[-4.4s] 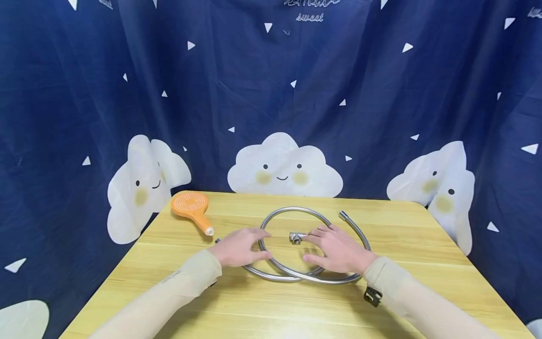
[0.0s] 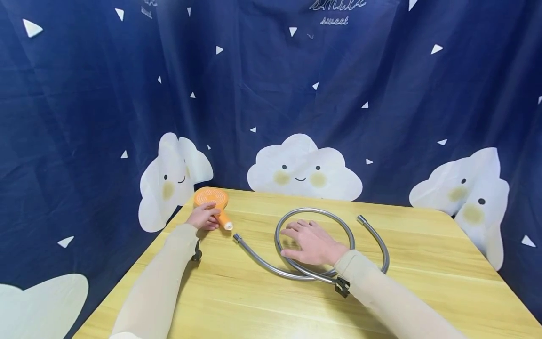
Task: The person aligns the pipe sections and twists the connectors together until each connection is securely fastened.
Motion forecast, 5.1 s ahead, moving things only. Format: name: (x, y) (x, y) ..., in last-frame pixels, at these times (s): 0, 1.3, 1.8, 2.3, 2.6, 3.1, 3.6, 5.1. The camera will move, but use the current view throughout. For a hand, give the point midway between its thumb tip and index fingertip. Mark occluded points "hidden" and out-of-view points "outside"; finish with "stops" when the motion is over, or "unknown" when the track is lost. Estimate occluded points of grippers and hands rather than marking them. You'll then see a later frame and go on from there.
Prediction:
right hand: (280, 244) (268, 245) (261, 240) (251, 237) (248, 239) (244, 247) (246, 251) (249, 247)

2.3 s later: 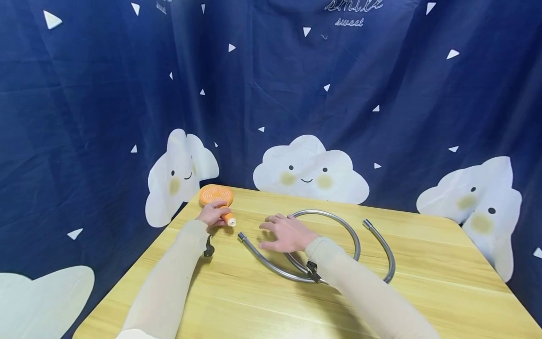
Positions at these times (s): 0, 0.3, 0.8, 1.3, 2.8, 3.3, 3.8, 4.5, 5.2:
orange shower head: (218, 199) (219, 199) (218, 198) (218, 198) (218, 199) (217, 197) (217, 195) (219, 192) (218, 188)
right hand: (257, 237) (254, 238) (249, 246) (251, 251) (255, 247) (249, 246) (245, 237) (245, 235) (243, 230)

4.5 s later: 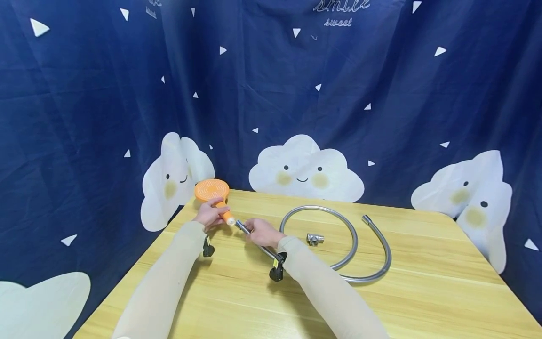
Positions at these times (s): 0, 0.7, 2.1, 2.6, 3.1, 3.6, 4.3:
orange shower head: (214, 194) (213, 190) (211, 184) stops
right hand: (241, 236) (238, 231) (238, 227) (240, 225) stops

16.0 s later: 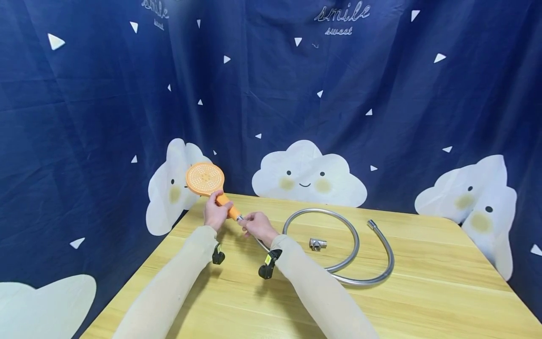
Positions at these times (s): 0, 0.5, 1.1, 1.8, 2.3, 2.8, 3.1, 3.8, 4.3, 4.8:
orange shower head: (208, 186) (209, 187) (210, 190) (212, 192) (213, 194) (214, 197) (215, 198) (215, 200) stops
left hand: (225, 197) (226, 198) (225, 201) (226, 203) (227, 204) (227, 207) (227, 208) (228, 210) stops
right hand: (237, 224) (243, 224) (254, 222) (269, 220) (281, 219) (291, 219) (298, 220) (310, 222) (316, 224) (320, 225)

